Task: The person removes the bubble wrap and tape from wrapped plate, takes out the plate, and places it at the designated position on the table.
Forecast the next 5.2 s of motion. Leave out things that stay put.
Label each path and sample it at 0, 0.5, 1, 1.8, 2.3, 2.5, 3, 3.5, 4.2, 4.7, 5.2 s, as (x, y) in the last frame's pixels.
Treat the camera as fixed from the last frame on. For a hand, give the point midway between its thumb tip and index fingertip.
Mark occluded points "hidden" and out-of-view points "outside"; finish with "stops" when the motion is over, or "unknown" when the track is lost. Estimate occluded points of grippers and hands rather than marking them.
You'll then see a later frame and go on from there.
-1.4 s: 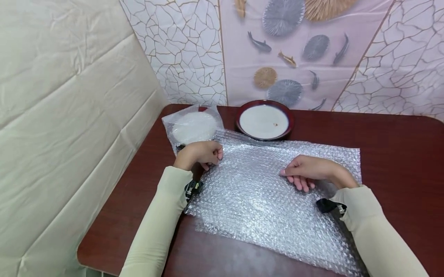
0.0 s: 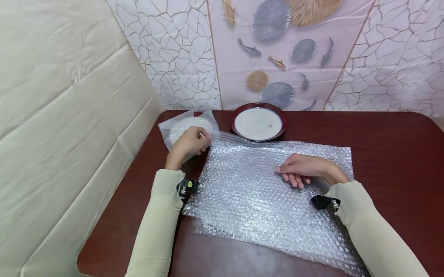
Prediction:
white plate with dark red rim: (189, 126) (189, 126) (189, 126) (189, 126) (189, 129) (188, 128) (187, 130) (176, 118) (204, 113) (214, 117) (228, 123)
clear bubble wrap sheet: (187, 125) (187, 125) (187, 125) (189, 136) (186, 131) (184, 131) (184, 132) (173, 121) (201, 117) (211, 121) (227, 125)
left hand: (214, 141) (188, 129) (168, 137) (174, 139) (176, 124) (180, 123) (179, 130) (165, 121) (188, 115) (198, 117) (210, 121)
right hand: (285, 175) (285, 175) (285, 175) (286, 175) (285, 175) (285, 176) (285, 176) (286, 175) (285, 173) (322, 133) (327, 137)

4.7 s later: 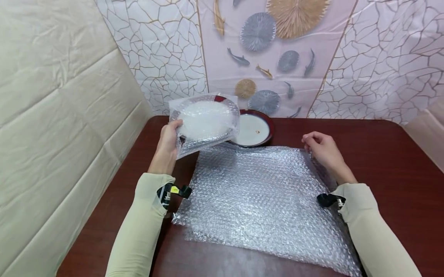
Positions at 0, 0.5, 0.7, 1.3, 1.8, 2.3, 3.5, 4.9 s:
white plate with dark red rim: (206, 121) (219, 127) (225, 130) (243, 149) (256, 173) (255, 181) (254, 184) (254, 185)
clear bubble wrap sheet: (205, 124) (218, 130) (224, 132) (243, 151) (255, 176) (255, 183) (253, 186) (253, 188)
left hand: (189, 121) (201, 126) (206, 128) (226, 141) (242, 157) (242, 159) (237, 163) (240, 169)
right hand: (307, 138) (311, 142) (311, 141) (309, 144) (308, 144) (308, 144) (307, 143) (268, 169)

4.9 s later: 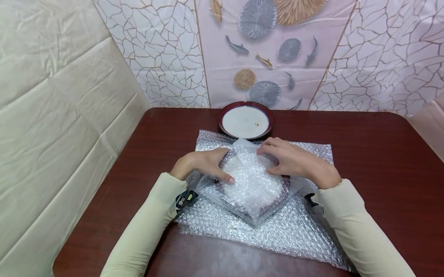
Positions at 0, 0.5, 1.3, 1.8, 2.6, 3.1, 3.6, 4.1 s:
left hand: (237, 163) (237, 163) (240, 180) (246, 181) (247, 159) (245, 161) (244, 161) (241, 163)
right hand: (266, 163) (266, 163) (268, 171) (267, 179) (264, 176) (256, 175) (254, 176) (251, 174)

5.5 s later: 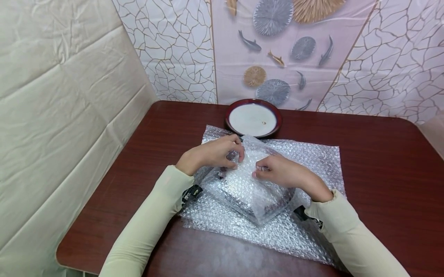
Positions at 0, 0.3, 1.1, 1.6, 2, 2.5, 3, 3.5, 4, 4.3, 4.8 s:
left hand: (243, 164) (241, 164) (240, 163) (234, 161) (231, 158) (240, 152) (257, 156) (244, 145) (237, 157) (233, 155) (230, 154)
right hand: (264, 175) (264, 175) (264, 176) (265, 175) (266, 175) (277, 162) (285, 175) (295, 186) (293, 184) (295, 183) (308, 161)

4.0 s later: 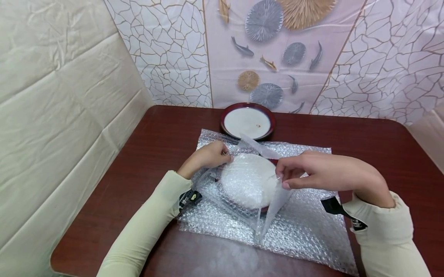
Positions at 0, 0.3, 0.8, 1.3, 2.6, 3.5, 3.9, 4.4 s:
clear bubble wrap sheet: (248, 185) (246, 186) (250, 178) (255, 182) (265, 188) (267, 195) stops
left hand: (231, 159) (228, 157) (224, 157) (224, 161) (227, 162) (238, 158) (269, 173) (271, 180)
right hand: (284, 184) (286, 183) (299, 162) (305, 164) unknown

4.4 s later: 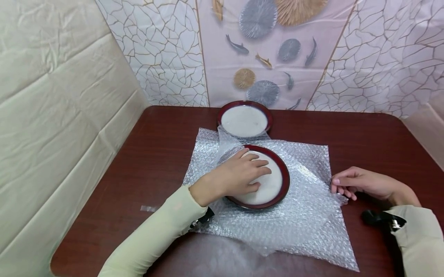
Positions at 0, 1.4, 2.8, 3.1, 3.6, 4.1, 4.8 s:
clear bubble wrap sheet: (265, 193) (257, 192) stops
left hand: (269, 177) (214, 157) (193, 153) stops

